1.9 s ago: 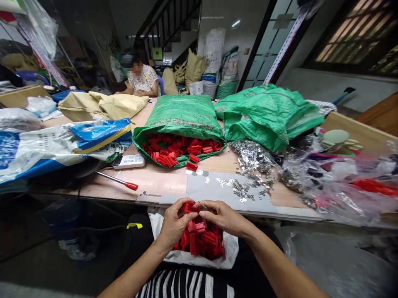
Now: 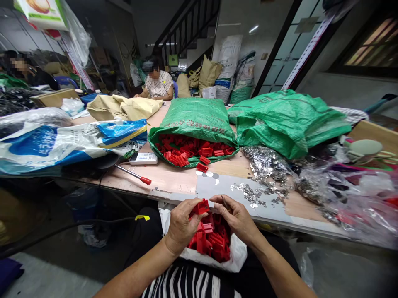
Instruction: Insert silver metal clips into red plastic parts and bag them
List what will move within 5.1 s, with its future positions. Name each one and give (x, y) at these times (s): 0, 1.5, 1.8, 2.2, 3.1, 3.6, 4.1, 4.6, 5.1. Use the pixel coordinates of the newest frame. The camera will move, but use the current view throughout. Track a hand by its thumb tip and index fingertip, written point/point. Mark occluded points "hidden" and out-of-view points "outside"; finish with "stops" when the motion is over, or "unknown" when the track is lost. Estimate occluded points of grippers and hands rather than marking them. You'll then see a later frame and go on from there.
red plastic part: (201, 208) (198, 207) (197, 206) (195, 199) (198, 200) (197, 198) (200, 196) (200, 196) (197, 203)
small metal pick tool: hidden hidden (217, 173) (219, 186) hidden hidden (211, 202) stops
left hand: (205, 212)/(205, 201) (200, 213)/(198, 202) (200, 211)/(197, 202) (196, 198)/(195, 193) (200, 201)/(199, 187) (203, 205)/(200, 191) (204, 202)/(208, 189) (204, 203)/(207, 190) (203, 210)/(203, 199)
right hand: (213, 204)/(209, 204) (221, 181)/(220, 181) (219, 179)/(218, 180) (211, 189)/(211, 191) (206, 208)/(206, 210) (217, 202)/(209, 196) (213, 203)/(208, 202) stops

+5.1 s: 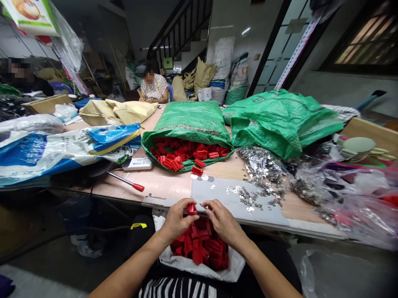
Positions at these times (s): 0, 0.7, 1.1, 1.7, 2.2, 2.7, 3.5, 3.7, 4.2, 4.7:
red plastic part: (197, 171) (197, 171) (197, 171) (196, 171) (190, 180) (185, 209) stops
small metal pick tool: (205, 208) hidden hidden (204, 177) hidden hidden hidden hidden hidden (203, 205)
left hand: (198, 216)/(197, 204) (187, 204)/(189, 206) (188, 207)/(185, 213) (181, 204)/(180, 207) (182, 207)/(178, 198) (193, 214)/(189, 207) (191, 212)/(189, 200) (189, 213)/(187, 200) (192, 217)/(187, 202) (191, 212)/(189, 194)
right hand: (208, 209)/(202, 206) (197, 216)/(189, 205) (200, 209)/(192, 210) (204, 178)/(201, 171) (196, 181)/(194, 182) (215, 190)/(212, 190) (233, 189)/(230, 188) (231, 189)/(229, 189) (226, 184)/(227, 185) (199, 206)/(199, 209)

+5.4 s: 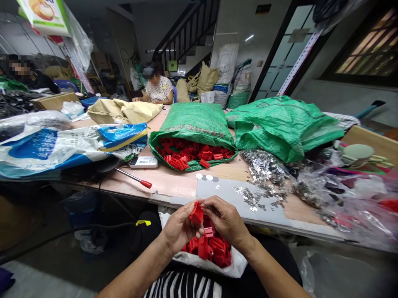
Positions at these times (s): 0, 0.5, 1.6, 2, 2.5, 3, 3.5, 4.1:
red plastic part: (197, 214) (195, 214) (198, 217) (198, 219) (200, 212) (202, 216) (204, 218) (202, 220)
left hand: (194, 205)/(204, 203) (193, 205)/(202, 203) (196, 208)/(204, 202) (199, 208)/(205, 207) (205, 218)/(205, 205) (206, 222)/(207, 210) (204, 225)/(205, 214) (201, 226)/(202, 216)
right hand: (204, 207)/(201, 208) (206, 208)/(204, 211) (204, 210)/(208, 209) (202, 213)/(210, 213) (206, 208)/(211, 207) (209, 215)/(206, 205) (211, 222)/(209, 212) (210, 226)/(207, 214)

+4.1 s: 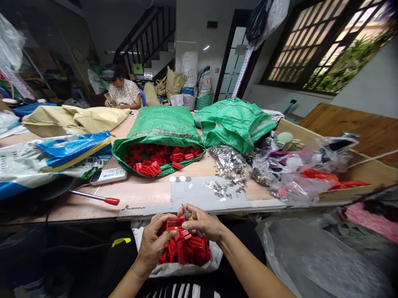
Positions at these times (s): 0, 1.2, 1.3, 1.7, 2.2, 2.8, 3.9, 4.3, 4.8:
red plastic part: (176, 223) (170, 213) (172, 213) (171, 214) (176, 217) (176, 221) (175, 217) (171, 215) (174, 215)
small metal pick tool: (187, 213) hidden hidden hidden hidden hidden (194, 180) (197, 184) (188, 206)
left hand: (176, 230)/(176, 219) (169, 211)/(171, 209) (169, 211)/(171, 210) (168, 212)/(170, 212) (179, 221)/(176, 210) (180, 226)/(179, 213) (179, 222)/(177, 212) (174, 219)/(171, 209) (178, 219)/(176, 208)
right hand: (183, 227)/(181, 216) (224, 198)/(225, 200) (224, 198)/(225, 199) (218, 198)/(218, 200) (215, 197)/(215, 198) (215, 195)/(214, 195) (193, 184)/(193, 185) (191, 187)/(192, 186) (180, 210)/(183, 210)

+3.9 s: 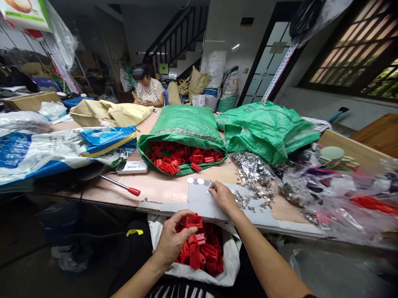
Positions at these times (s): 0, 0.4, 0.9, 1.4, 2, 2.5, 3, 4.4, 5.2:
red plastic part: (193, 221) (189, 218) (192, 219) (192, 222) (191, 217) (192, 205) stops
small metal pick tool: (213, 185) (217, 190) (207, 212) (208, 213) (209, 212) (204, 208) (202, 212) (200, 209) hidden
left hand: (198, 227)/(195, 215) (192, 222)/(190, 211) (196, 223)/(195, 212) (196, 227)/(197, 212) (195, 222)/(192, 208) (194, 211)/(198, 199) stops
right hand: (211, 189)/(211, 190) (210, 192)/(211, 192) (198, 215)/(201, 215) (197, 217)/(201, 217) (204, 212)/(202, 214) (204, 211)/(201, 207) (203, 213)/(200, 213) stops

